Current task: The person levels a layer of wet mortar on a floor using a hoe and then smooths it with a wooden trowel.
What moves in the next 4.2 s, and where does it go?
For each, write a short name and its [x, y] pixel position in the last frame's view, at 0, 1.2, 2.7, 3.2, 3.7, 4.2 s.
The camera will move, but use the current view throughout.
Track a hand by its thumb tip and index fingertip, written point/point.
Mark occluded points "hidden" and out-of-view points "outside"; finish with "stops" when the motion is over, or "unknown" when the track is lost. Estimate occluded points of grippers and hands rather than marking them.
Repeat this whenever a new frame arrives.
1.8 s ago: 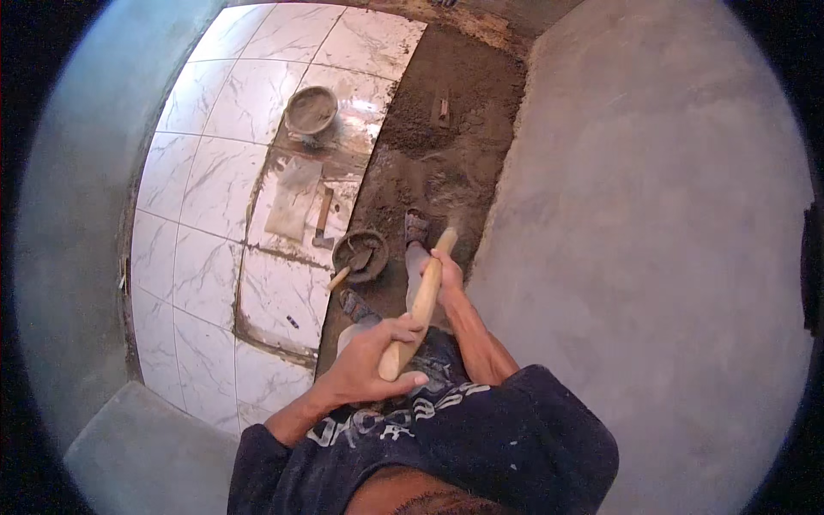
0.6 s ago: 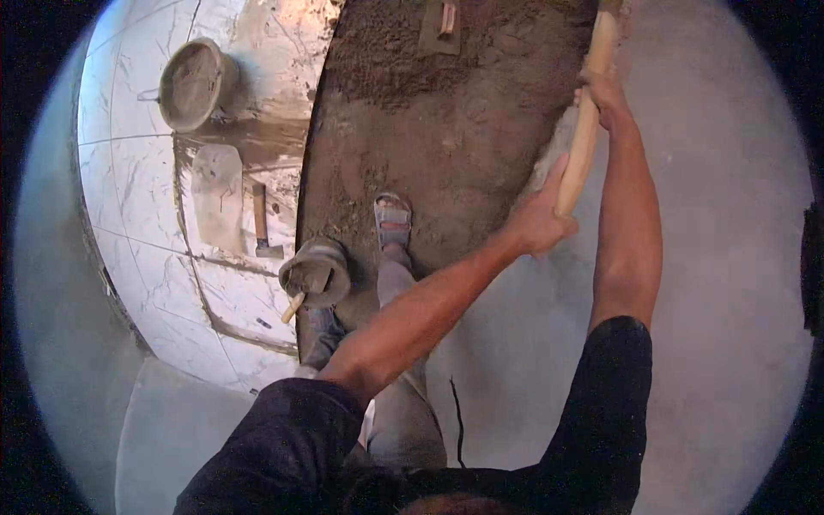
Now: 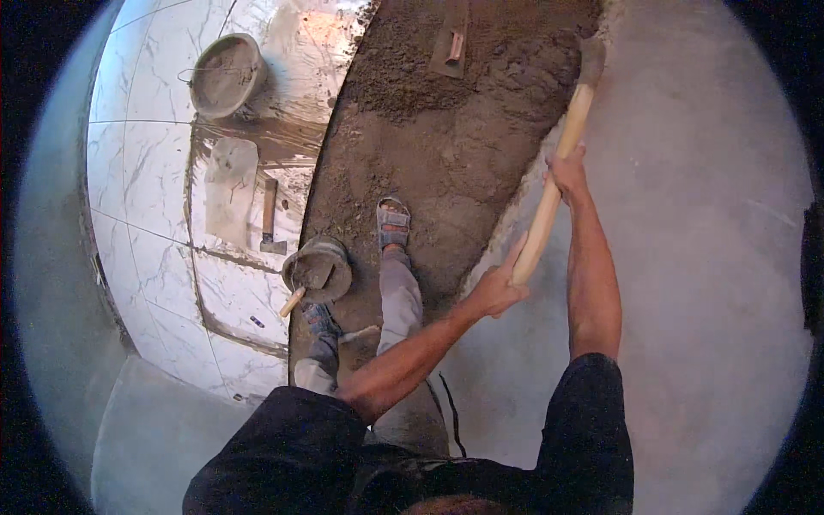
hoe with long wooden handle: [572, 135] [481, 259] [513, 194] [455, 261] [463, 224] [570, 170]
left hand: [528, 290]/[523, 231] [423, 365]/[425, 318] [451, 311]/[444, 288] [376, 370]/[372, 349] [386, 360]/[379, 334] [518, 299]/[512, 268]
right hand: [553, 153]/[574, 143] [469, 252]/[487, 244] [487, 204]/[503, 201] [419, 278]/[431, 277] [413, 276]/[432, 270] [540, 181]/[552, 178]

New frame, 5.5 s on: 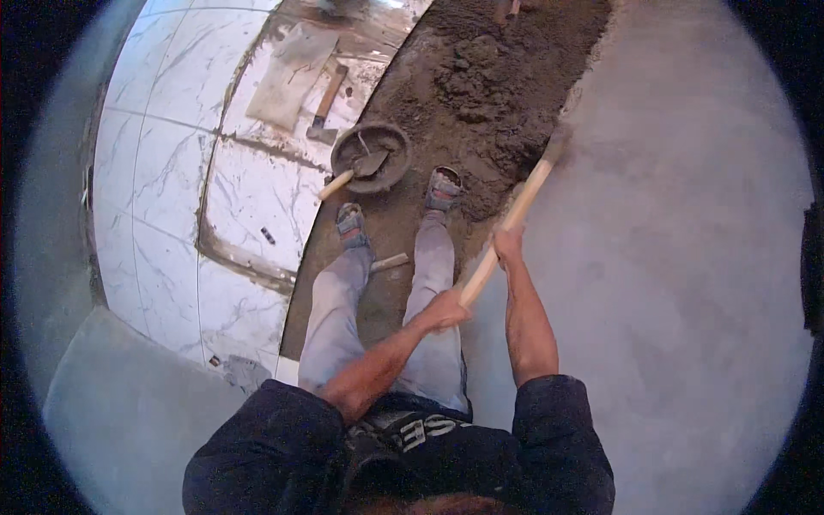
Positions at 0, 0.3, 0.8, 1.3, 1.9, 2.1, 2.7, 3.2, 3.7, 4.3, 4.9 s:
hoe with long wooden handle: [521, 206] [526, 190] [497, 209] [415, 243] [502, 193] [491, 201] [419, 249] [408, 250] [438, 245] [447, 251] [473, 243]
mortar bucket with a trowel in it: [371, 157] [371, 157] [371, 157] [371, 157] [371, 157] [371, 157] [371, 157] [371, 157] [362, 158] [341, 208] [264, 329]
left hand: [468, 309]/[463, 292] [477, 299]/[472, 278] [439, 309]/[437, 288] [327, 340]/[327, 319] [433, 301]/[428, 282] [444, 310]/[434, 294] [324, 349]/[318, 328] [323, 350]/[312, 338] [381, 151]/[378, 154] [317, 227]/[326, 235] [259, 369]/[274, 374]
right hand: [492, 222]/[510, 222] [502, 199]/[506, 200] [497, 184]/[499, 186] [405, 231]/[412, 232] [502, 177]/[505, 180] [485, 183]/[488, 185] [413, 235]/[414, 239] [394, 244]/[407, 241] [430, 224]/[432, 227] [443, 217]/[444, 223] [458, 210]/[460, 216]

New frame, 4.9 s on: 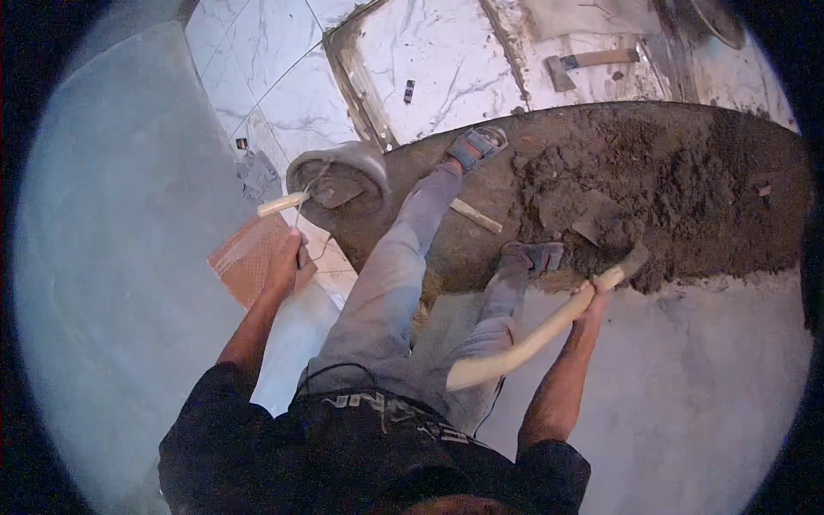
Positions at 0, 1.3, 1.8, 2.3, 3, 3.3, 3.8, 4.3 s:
hoe with long wooden handle: [575, 306] [553, 294] [554, 281] [547, 270] [695, 270] [625, 251] [652, 265] [683, 306]
mortar bucket with a trowel in it: [339, 187] [394, 194] hidden hidden hidden hidden hidden hidden
flat wooden stick: [472, 215] [482, 213] [433, 214] [439, 226] stops
left hand: [298, 227]/[308, 241] [472, 226]/[482, 217] [448, 266]/[444, 260] [389, 306]/[403, 268] [614, 269]/[627, 261] [514, 254]/[537, 239] [511, 277]/[535, 251] [609, 343]/[623, 319]
right hand: [596, 273]/[591, 278] [547, 277]/[541, 280] [557, 283]/[551, 282] [546, 259]/[547, 260] [696, 250]/[689, 250] [620, 238]/[610, 237] [634, 250]/[632, 252] [675, 295]/[681, 302]

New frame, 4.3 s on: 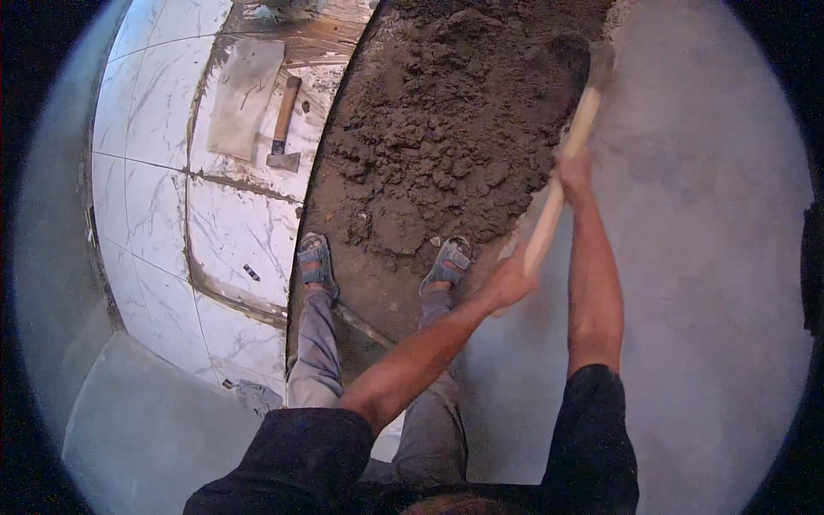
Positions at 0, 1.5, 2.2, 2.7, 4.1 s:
hoe with long wooden handle: [573, 148] [353, 303] [539, 253] [450, 318] [354, 335]
left hand: [543, 277]/[531, 242] [268, 406]/[269, 384] [502, 390]/[493, 355] [401, 411]/[396, 389] [313, 431]/[307, 407]
right hand: [561, 152]/[581, 145] [331, 305]/[349, 299] [530, 243]/[532, 245] [458, 282]/[460, 284] [353, 316]/[357, 317]

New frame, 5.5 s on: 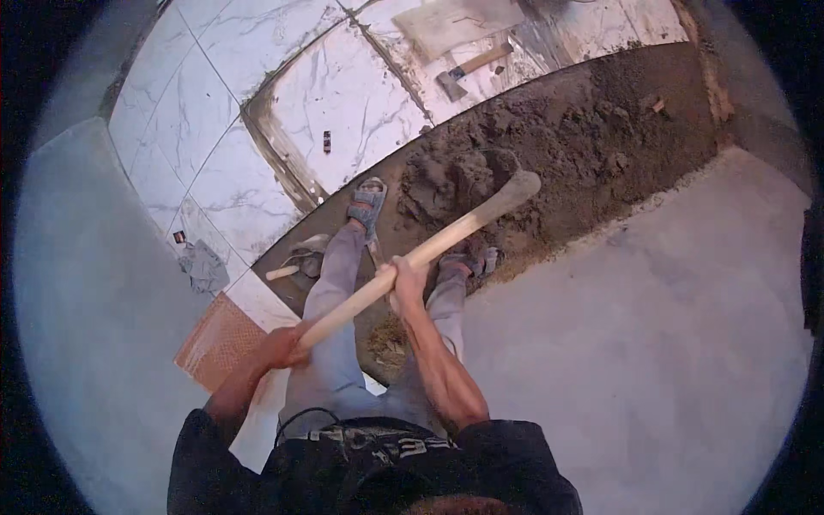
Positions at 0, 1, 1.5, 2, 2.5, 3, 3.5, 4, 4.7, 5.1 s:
hoe with long wooden handle: [422, 255] [498, 239] [430, 276] [475, 284] [451, 281] [505, 279] [556, 252] [551, 250] [578, 245] [577, 251]
left hand: [311, 350]/[319, 317] [389, 348]/[390, 311] [339, 374]/[342, 341] [363, 370]/[370, 337] [345, 373]/[347, 340] [384, 355]/[394, 323] [484, 330]/[490, 295] [469, 329]/[476, 297] [515, 265]/[535, 233] [519, 269]/[538, 238]
right hand: [405, 250]/[413, 249] [477, 231]/[479, 234] [417, 268]/[420, 270] [464, 273]/[463, 276] [428, 276]/[429, 280] [484, 273]/[484, 274] [526, 252]/[531, 254] [510, 259]/[515, 260] outside outside

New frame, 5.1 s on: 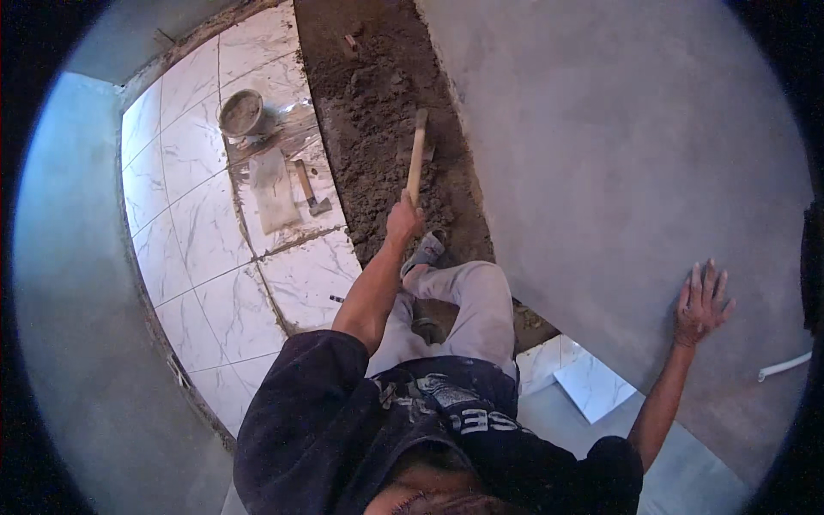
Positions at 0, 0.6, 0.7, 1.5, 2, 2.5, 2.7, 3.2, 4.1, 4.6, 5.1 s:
hoe with long wooden handle: [416, 162] [417, 160] [416, 160] [420, 162] [418, 163] [413, 164] [420, 164] [430, 169] [456, 73] [468, 121] [457, 127]
left hand: [419, 208]/[403, 190] [419, 207]/[402, 188] [419, 208]/[403, 188] [418, 206]/[404, 190] [420, 213]/[406, 196] [420, 213]/[405, 195] [430, 219]/[413, 201] [453, 259]/[434, 243] [495, 127]/[474, 123] [518, 172]/[498, 171] [512, 166]/[490, 166]
right hand: [693, 276]/[700, 259] [692, 272]/[697, 258] [690, 273]/[696, 258] [692, 274]/[697, 261] [693, 276]/[698, 263] [687, 273]/[695, 260] [575, 223]/[579, 206] [422, 179]/[427, 181] [450, 89]/[455, 85] [470, 141]/[468, 132] [456, 136]/[458, 138]

